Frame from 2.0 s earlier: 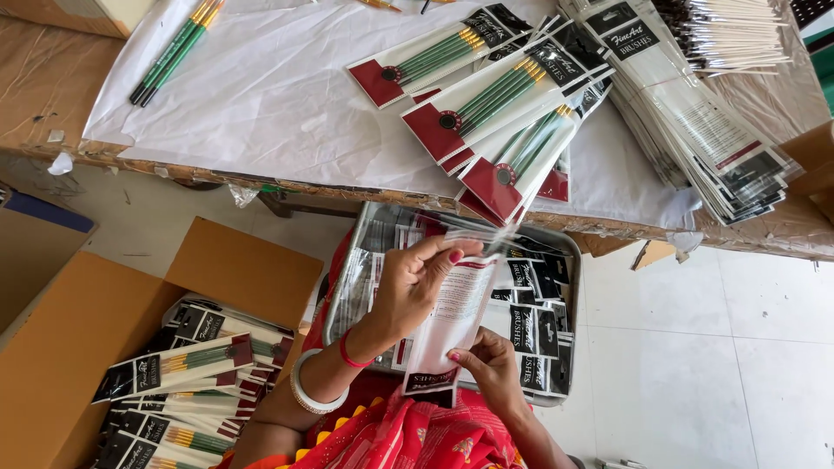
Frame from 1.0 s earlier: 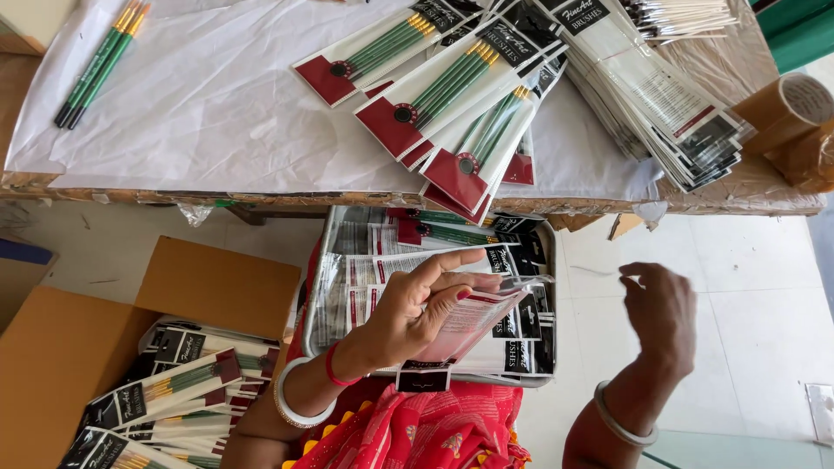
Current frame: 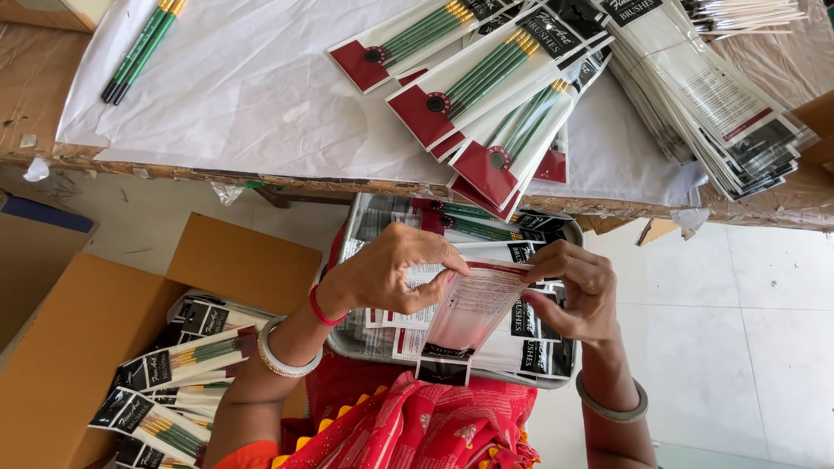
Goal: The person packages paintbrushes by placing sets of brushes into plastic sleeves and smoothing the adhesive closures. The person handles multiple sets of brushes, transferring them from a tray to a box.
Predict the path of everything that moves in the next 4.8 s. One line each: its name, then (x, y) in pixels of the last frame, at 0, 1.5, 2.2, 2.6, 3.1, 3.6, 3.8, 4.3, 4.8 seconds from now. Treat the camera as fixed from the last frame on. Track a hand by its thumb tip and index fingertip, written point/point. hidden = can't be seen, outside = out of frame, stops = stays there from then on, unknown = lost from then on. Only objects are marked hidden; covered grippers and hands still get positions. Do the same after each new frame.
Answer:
clear packet of green paintbrushes: (467, 319) (495, 77) stops
clear packet of green paintbrushes: hidden (450, 233) (470, 296) (470, 309) (463, 327) (464, 319) (468, 317) (461, 323) (479, 310)
left hand: (446, 279)/(462, 270) (408, 275)/(405, 244) (463, 256)/(455, 206) (475, 253)/(484, 247) (495, 281)/(511, 253) (463, 273)/(478, 243) (476, 279)/(495, 249) (475, 283)/(494, 259) (490, 290)/(509, 260)
right hand: (527, 292)/(527, 282) (475, 255)/(476, 251) (481, 321)/(481, 316) (499, 314)/(508, 293) (500, 282)/(503, 249) (668, 274)/(671, 263) (536, 305)/(558, 293) (482, 273)/(499, 260) (539, 272)/(551, 276)

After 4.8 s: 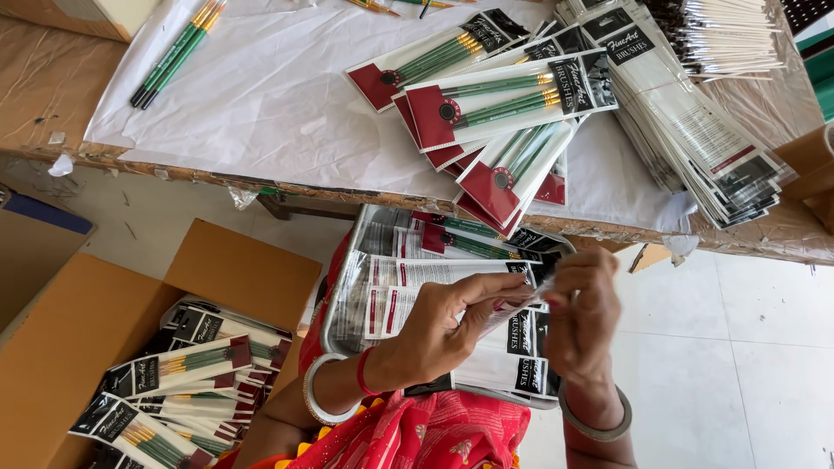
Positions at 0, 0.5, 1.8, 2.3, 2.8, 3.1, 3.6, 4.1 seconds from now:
clear packet of green paintbrushes: (489, 319) (458, 314) (460, 319) (462, 310) (577, 252) (499, 257) (638, 188) (528, 123)
left hand: (499, 300)/(518, 272) (458, 267)/(469, 241) (430, 263)/(451, 262) (441, 269)/(454, 246) (417, 256)/(425, 241) (436, 258)/(458, 234) (392, 283)/(405, 300) (351, 286)/(370, 297)
right hand: (547, 284)/(558, 288) (621, 290)/(605, 280) (519, 267)/(508, 267) (473, 296)/(480, 244) (535, 282)/(530, 273) (484, 282)/(482, 278) (640, 131)/(657, 106) (491, 236)/(493, 233)

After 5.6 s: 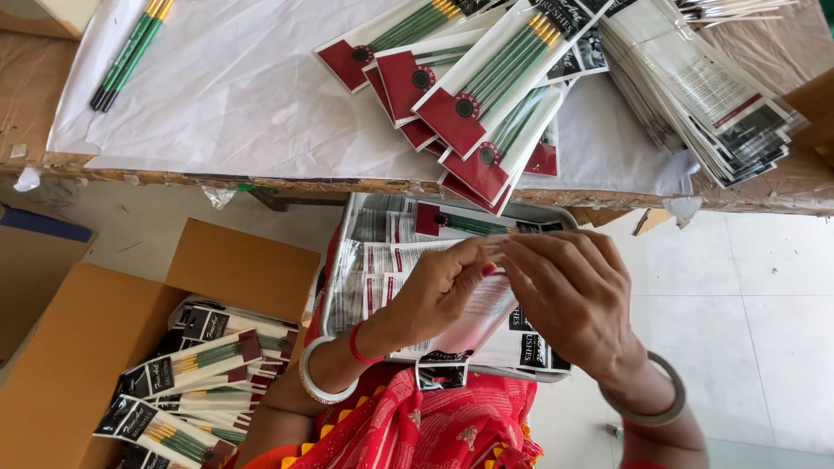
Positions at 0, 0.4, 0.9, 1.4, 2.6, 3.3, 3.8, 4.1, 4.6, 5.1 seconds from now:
clear packet of green paintbrushes: (472, 313) (493, 319) (479, 323) (477, 329) (508, 99) stops
clear packet of green paintbrushes: (480, 223) (480, 223) (480, 223) (480, 223) (480, 223) (470, 234) (478, 229) (507, 314) (449, 321) (474, 332)
left hand: (489, 266)/(510, 243) (510, 310)/(540, 271) (481, 287)/(500, 252) (450, 304)/(469, 297) (372, 274)/(372, 275) (368, 273)/(368, 272) (365, 265)/(369, 260) (393, 325)/(405, 237) (476, 263)/(491, 249) (476, 305)/(501, 290)
right hand: (515, 260)/(515, 242) (570, 274)/(567, 260) (538, 309)/(540, 276) (544, 295)/(539, 298) (479, 299)/(466, 282) (469, 253)/(461, 227) (466, 228)/(458, 224) (497, 339)/(487, 319) (525, 275)/(526, 263) (600, 261)/(598, 246)

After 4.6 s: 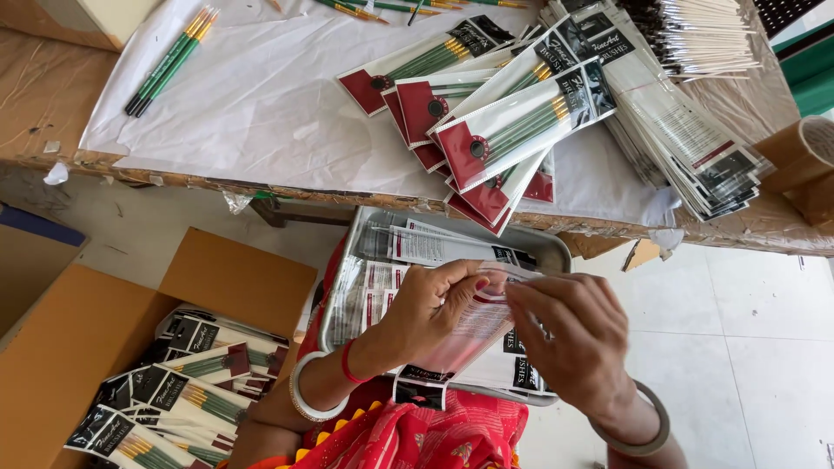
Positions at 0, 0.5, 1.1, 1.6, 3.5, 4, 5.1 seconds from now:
clear packet of green paintbrushes: (459, 336) (481, 346) (471, 343) (466, 334) (489, 152) (517, 156) (517, 156)
clear packet of green paintbrushes: (450, 320) (450, 320) (450, 320) (450, 320) (450, 320) (449, 321) (477, 321)
left hand: (485, 282)/(498, 270) (482, 323)/(506, 309) (484, 314)/(499, 284) (461, 296)/(480, 274) (378, 288)/(375, 297) (422, 316)/(416, 313) (481, 306)/(498, 283)
right hand: (532, 296)/(535, 283) (598, 288)/(597, 273) (496, 297)/(504, 282) (640, 307)/(645, 289) (560, 218)/(555, 187) (464, 342)/(465, 309) (541, 270)/(538, 259)

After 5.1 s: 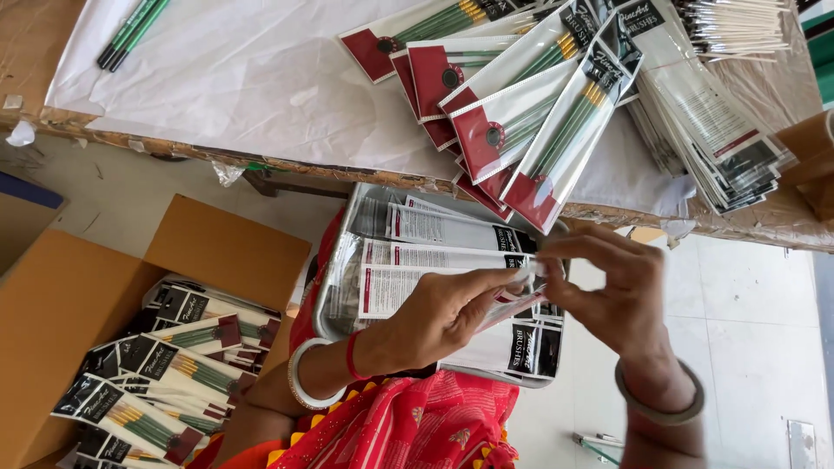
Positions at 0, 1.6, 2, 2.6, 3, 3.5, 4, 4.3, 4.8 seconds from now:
clear packet of green paintbrushes: (489, 313) (480, 321) (520, 251) (588, 130) stops
clear packet of green paintbrushes: (437, 297) (437, 297) (437, 297) (481, 319) (471, 333) (470, 335) (471, 336) (471, 341) (463, 332)
left hand: (495, 298)/(513, 275) (423, 271)/(430, 265) (373, 271)/(380, 268) (466, 329)/(476, 277) (496, 286)/(514, 263) (483, 303)/(505, 276) (479, 289)/(494, 279) (464, 304)/(483, 297) (455, 300)/(457, 288)
right hand: (558, 265)/(556, 253) (498, 324)/(501, 297) unknown

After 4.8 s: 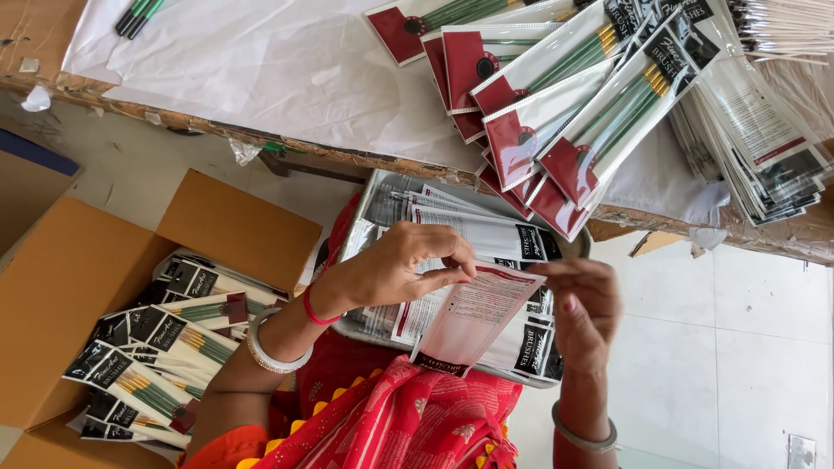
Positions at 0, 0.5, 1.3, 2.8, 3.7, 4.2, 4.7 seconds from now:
clear packet of green paintbrushes: (472, 317) (675, 125) (569, 65) stops
clear packet of green paintbrushes: (482, 240) (482, 240) (480, 225) (470, 317) (464, 313) (464, 324) (466, 309)
left hand: (464, 283)/(468, 271) (416, 206)/(428, 203) (428, 259)/(436, 249) (504, 262)/(520, 241) (477, 266)/(499, 254) (448, 292)/(467, 287) (456, 274)/(460, 257)
right hand: (547, 292)/(550, 276) (653, 168)/(684, 130) (483, 225)/(479, 216) (537, 263)/(549, 245) (552, 286)/(556, 263) (544, 289)/(538, 293) (517, 288)/(526, 279)

